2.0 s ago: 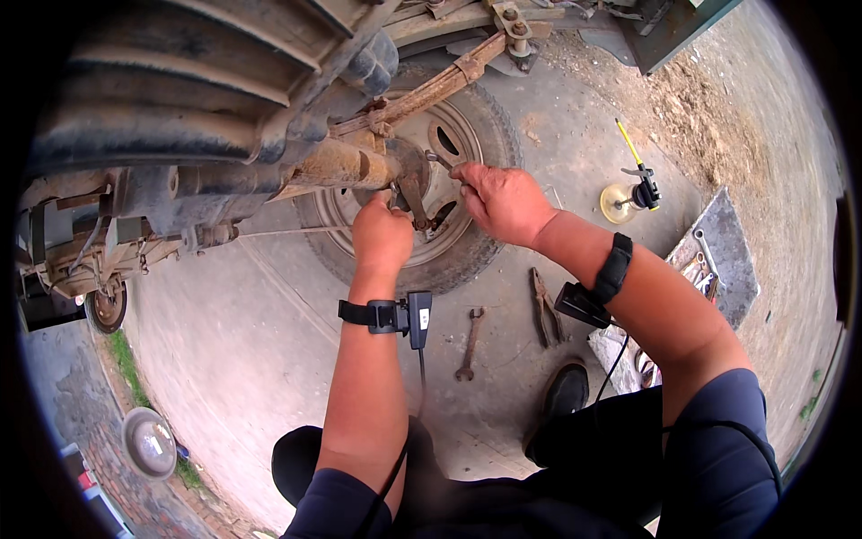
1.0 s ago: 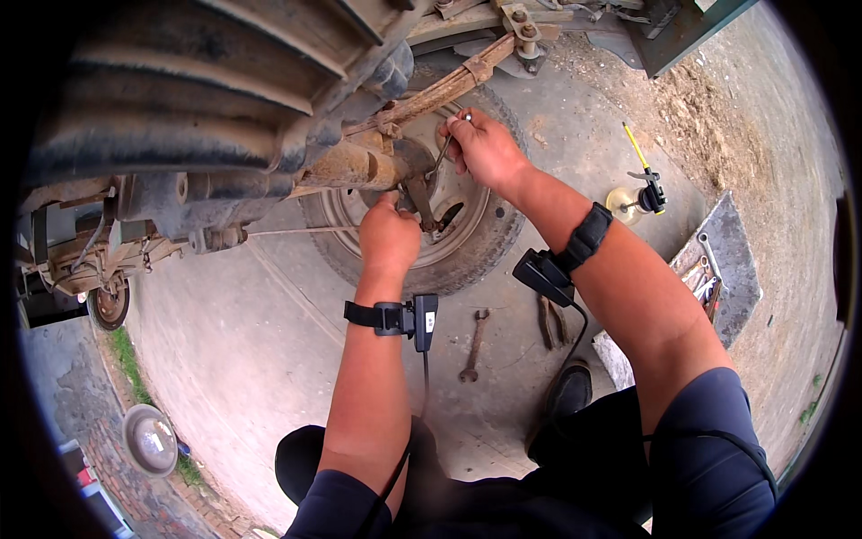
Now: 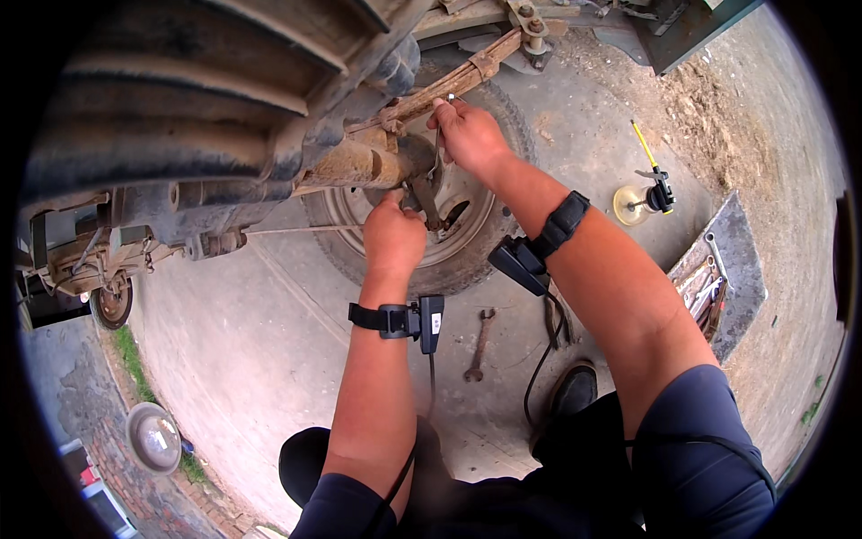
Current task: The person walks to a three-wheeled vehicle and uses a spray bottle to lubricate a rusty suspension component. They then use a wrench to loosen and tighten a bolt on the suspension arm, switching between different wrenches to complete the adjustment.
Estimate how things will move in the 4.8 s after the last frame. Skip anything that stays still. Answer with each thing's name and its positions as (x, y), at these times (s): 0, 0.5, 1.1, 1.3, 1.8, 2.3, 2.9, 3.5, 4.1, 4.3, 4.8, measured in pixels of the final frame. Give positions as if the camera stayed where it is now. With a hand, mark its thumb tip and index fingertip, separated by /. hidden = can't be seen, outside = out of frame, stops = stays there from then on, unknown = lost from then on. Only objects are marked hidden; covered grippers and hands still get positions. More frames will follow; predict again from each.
offset ring wrench: (438, 136) (432, 132) (433, 137) (430, 131) (442, 174) (446, 197) (464, 154) (463, 153) (460, 164) stops
left hand: (404, 210)/(398, 193) (405, 212)/(396, 193) (404, 212)/(395, 195) (405, 210)/(396, 193) (405, 212)/(400, 195) (407, 211)/(401, 194) (405, 208)/(398, 191) (412, 218)/(399, 195) (423, 224)/(415, 218) (419, 229)/(417, 229) (419, 225)/(418, 230)
right hand: (437, 103)/(435, 131) (421, 110)/(430, 128) (430, 111)/(434, 132) (422, 104)/(430, 129) (440, 178)/(437, 172) (476, 242)/(451, 218) (465, 146)/(472, 148) (468, 151)/(464, 154) (470, 157)/(465, 161) (471, 153)/(467, 157) (468, 159)/(466, 163)

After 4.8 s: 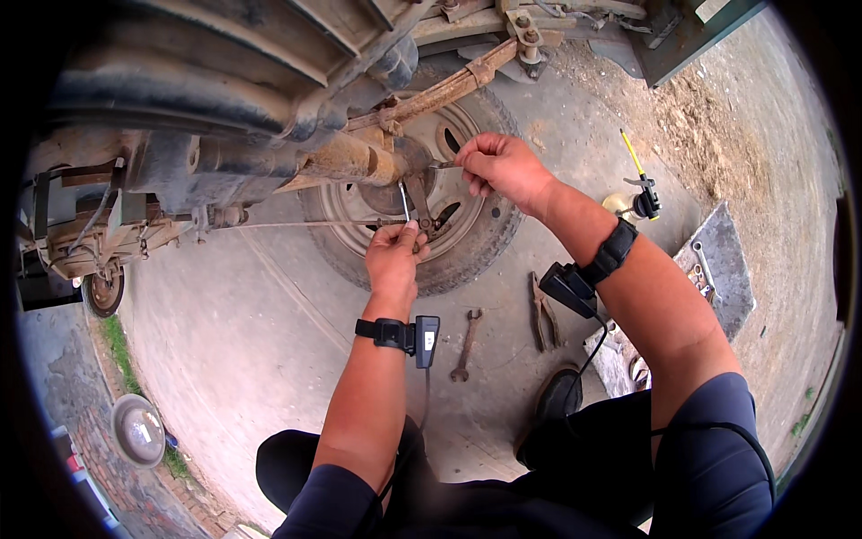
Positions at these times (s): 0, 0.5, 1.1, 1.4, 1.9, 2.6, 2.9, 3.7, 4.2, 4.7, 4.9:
offset ring wrench: (453, 164) (452, 159) (458, 180) (470, 189) (464, 195) (441, 180) (435, 174) (473, 121) (451, 129) (422, 127) (429, 127)
left hand: (412, 224)/(410, 229) (281, 212)/(292, 213) (117, 200)/(115, 156) (162, 160)/(143, 148) (153, 155)/(143, 141) (151, 152)/(156, 126) (150, 152)/(161, 130) (147, 163)/(142, 134) (149, 179)/(133, 148) (144, 184)/(127, 144) (160, 175)/(128, 143)
right hand: (462, 160)/(460, 164) (469, 162)/(461, 161) (486, 189)/(473, 181) (483, 198)/(483, 202) (468, 205)/(463, 208) (448, 199)/(446, 190) (444, 182)/(442, 176) (472, 106)/(460, 124) (442, 134)/(452, 141) (419, 139)/(430, 144) (421, 139)/(431, 145)

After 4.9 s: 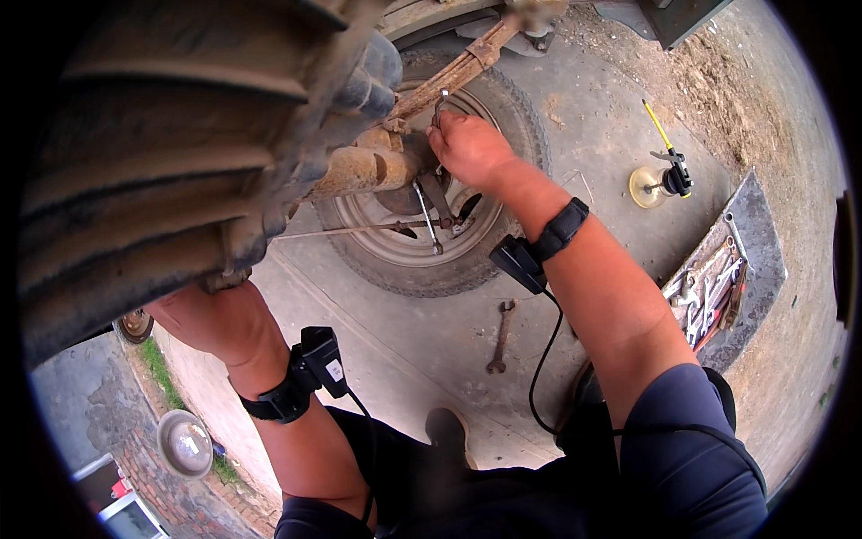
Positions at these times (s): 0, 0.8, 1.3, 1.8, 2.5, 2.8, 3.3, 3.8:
offset ring wrench: (438, 119) (443, 134) (445, 134) (439, 160) (427, 177) (461, 186) (456, 138) (433, 134)
left hand: (149, 252)/(115, 212) (175, 221)/(129, 211) (168, 237)/(126, 216) (137, 246)/(127, 206) (131, 245)/(130, 197) (140, 240)/(129, 201) (153, 227)/(121, 207) (143, 240)/(126, 208)
right hand: (430, 132)/(442, 136) (433, 149)/(444, 153) (433, 149)/(450, 160) (426, 168)/(436, 165) (428, 186)/(439, 187) (456, 198)/(458, 191) (457, 113)/(467, 121) (421, 108)/(438, 118)

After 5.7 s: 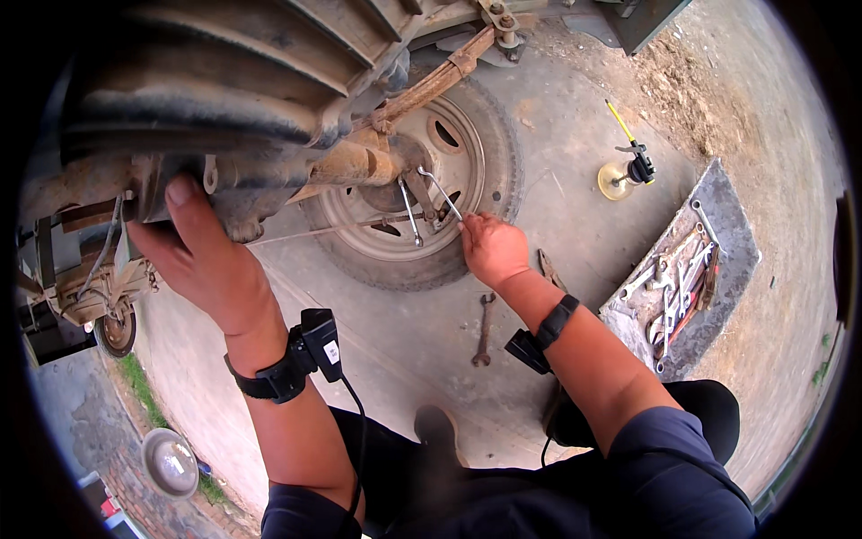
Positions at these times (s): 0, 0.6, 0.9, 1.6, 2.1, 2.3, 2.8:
offset ring wrench: (443, 194) (463, 156) (464, 140) (427, 137) (409, 129) (399, 131) hidden
left hand: (160, 184)/(155, 163) (159, 182)/(142, 157) (160, 183)/(140, 154) (160, 189)/(142, 168) stops
right hand: (463, 222)/(468, 224) (483, 187)/(484, 182) (466, 140)/(469, 138) (422, 106)/(435, 116) (401, 110)/(411, 119) (396, 117)/(407, 125) (412, 149)/(424, 153)

